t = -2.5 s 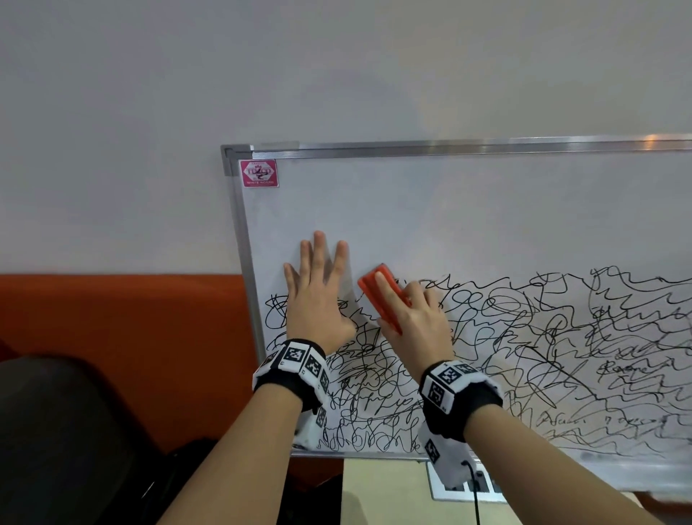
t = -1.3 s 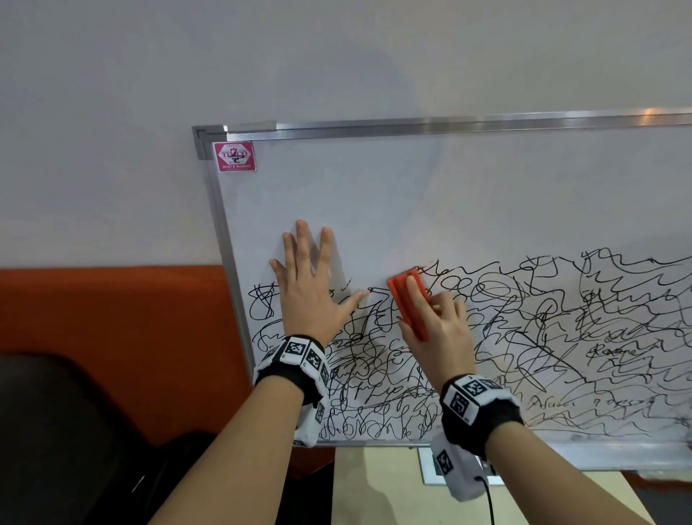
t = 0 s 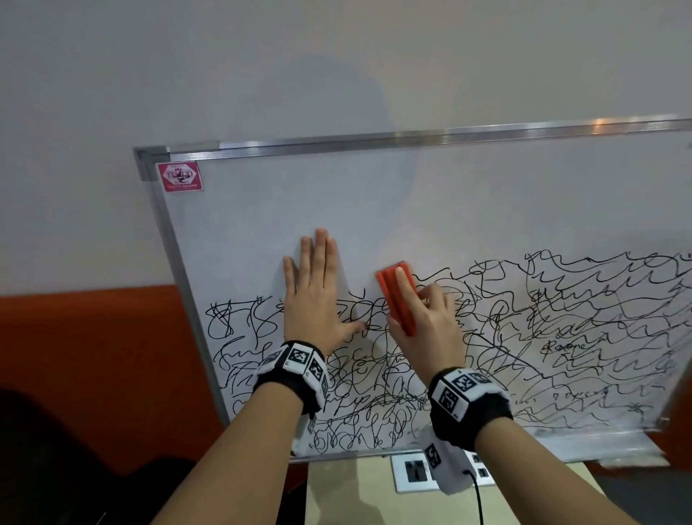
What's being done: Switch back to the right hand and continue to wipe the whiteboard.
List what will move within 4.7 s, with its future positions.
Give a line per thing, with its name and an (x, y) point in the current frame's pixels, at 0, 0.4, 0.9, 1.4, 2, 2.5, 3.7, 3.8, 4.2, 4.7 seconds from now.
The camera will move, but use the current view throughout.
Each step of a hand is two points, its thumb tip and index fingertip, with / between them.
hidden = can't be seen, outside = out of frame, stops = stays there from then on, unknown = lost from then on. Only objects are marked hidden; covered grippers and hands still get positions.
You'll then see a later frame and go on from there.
orange whiteboard eraser: (400, 296) (406, 303) (418, 303) (434, 291) (453, 281) (467, 306) (510, 282) (499, 274) (511, 287) (532, 294)
left hand: (370, 328)/(324, 240) (369, 317)/(324, 240) (370, 318)/(323, 242) (367, 319)/(323, 243) (371, 318)/(336, 242) (427, 321)/(407, 244) (418, 330)/(407, 250) (419, 330)/(406, 250) (426, 330)/(407, 251) (494, 292)/(482, 223)
right hand: (388, 321)/(402, 271) (395, 328)/(407, 278) (411, 327)/(419, 279) (420, 315)/(436, 268) (437, 305)/(455, 258) (457, 332)/(470, 281) (497, 306)/(511, 260) (491, 298)/(502, 252) (502, 312)/(512, 265) (521, 318)/(533, 269)

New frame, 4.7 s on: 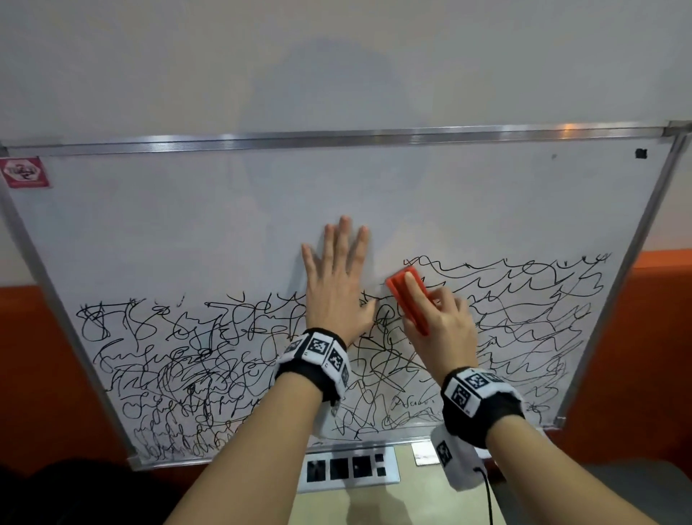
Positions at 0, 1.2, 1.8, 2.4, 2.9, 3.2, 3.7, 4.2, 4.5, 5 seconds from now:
orange whiteboard eraser: (412, 299) (404, 290) (433, 277) (450, 295) (473, 289) (488, 293) (507, 302) (530, 285) (528, 289) (530, 299)
left hand: (376, 296)/(358, 227) (389, 304)/(354, 233) (384, 309)/(356, 233) (385, 308)/(357, 235) (422, 310)/(397, 227) stops
right hand: (404, 322)/(411, 274) (415, 315)/(394, 276) (428, 304)/(431, 257) (436, 317)/(455, 270) (454, 309)/(479, 265) (468, 312)/(497, 269) (489, 319)/(512, 275) (509, 298)/(544, 260) (508, 299)/(546, 264) (510, 311)/(544, 271)

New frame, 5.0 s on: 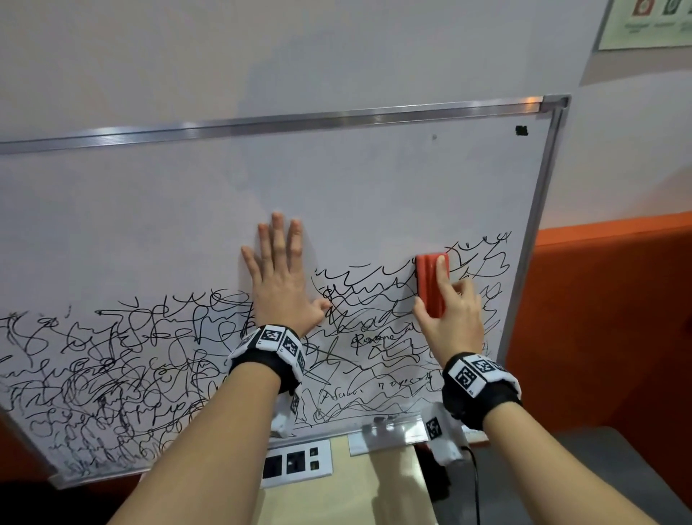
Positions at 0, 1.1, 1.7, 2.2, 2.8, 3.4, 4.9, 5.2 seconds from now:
orange whiteboard eraser: (432, 284) (440, 275) (455, 281) (472, 257) (489, 250) (491, 274) (500, 277) (480, 276)
left hand: (330, 308)/(289, 223) (330, 306)/(290, 228) (396, 306)/(358, 223) (388, 315)/(352, 227) stops
right hand: (415, 296)/(444, 255) (421, 286)/(454, 245) (444, 299)/(460, 252) (459, 278)/(476, 234) (475, 275)/(488, 227) (475, 295)/(489, 252) (481, 294)/(504, 253) (469, 302)/(478, 257)

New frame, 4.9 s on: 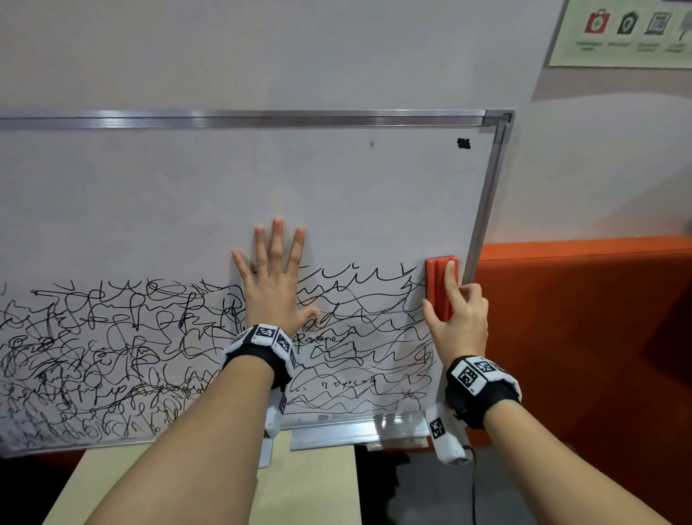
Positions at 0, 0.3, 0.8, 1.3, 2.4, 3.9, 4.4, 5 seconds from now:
orange whiteboard eraser: (442, 288) (423, 286) (422, 290) (449, 294) (409, 285) (368, 274) (367, 294) (356, 294)
right hand: (423, 303)/(447, 264) (412, 311)/(422, 266) (413, 316)/(421, 268) (437, 314)/(451, 272) (417, 309)/(399, 272) (371, 305)/(367, 256) (369, 325)/(362, 276) (359, 322)/(353, 275)

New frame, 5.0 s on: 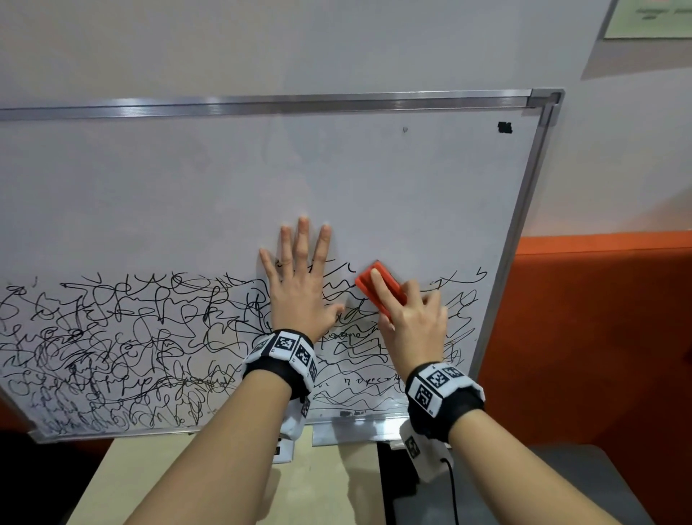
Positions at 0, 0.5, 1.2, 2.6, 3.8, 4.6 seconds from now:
orange whiteboard eraser: (383, 289) (382, 284) (384, 281) (352, 304) (362, 287) (351, 283)
left hand: (347, 308)/(320, 229) (348, 306)/(320, 229) (304, 325)/(274, 230) (300, 323)/(276, 237) stops
right hand: (386, 319)/(380, 270) (383, 314)/(378, 266) (384, 311)/(377, 264) (335, 323)/(355, 281) (367, 315)/(354, 271) (364, 306)/(342, 269)

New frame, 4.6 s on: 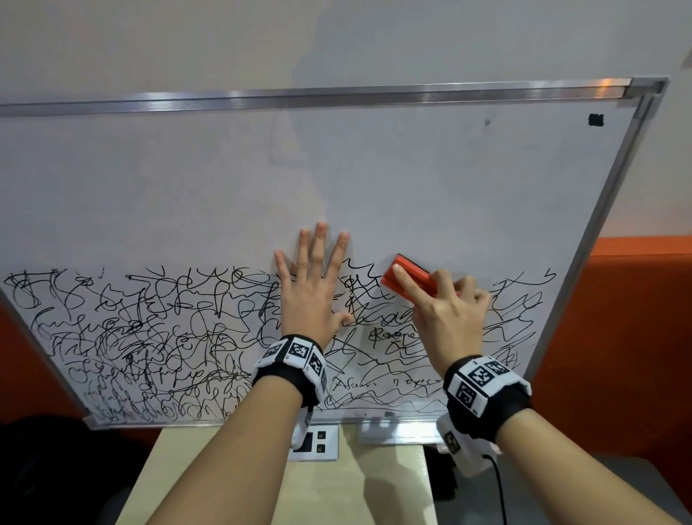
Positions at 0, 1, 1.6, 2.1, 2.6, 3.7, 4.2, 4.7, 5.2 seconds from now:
orange whiteboard eraser: (412, 281) (387, 285) (386, 304) (361, 275) (371, 303) (348, 298) (360, 298) (337, 285) (344, 291)
left hand: (353, 322)/(336, 234) (350, 318)/(334, 236) (345, 307)/(335, 237) (311, 321)/(283, 216) (307, 318)/(282, 218) (309, 314)/(280, 219) (308, 314)/(279, 220) (290, 314)/(274, 229) (259, 321)/(251, 238)
right hand: (424, 306)/(404, 268) (389, 314)/(380, 268) (383, 331)/(381, 283) (360, 304)/(357, 255) (371, 330)/(364, 283) (355, 324)/(338, 283) (368, 326)/(348, 283) (343, 309)/(324, 268) (355, 317)/(329, 276)

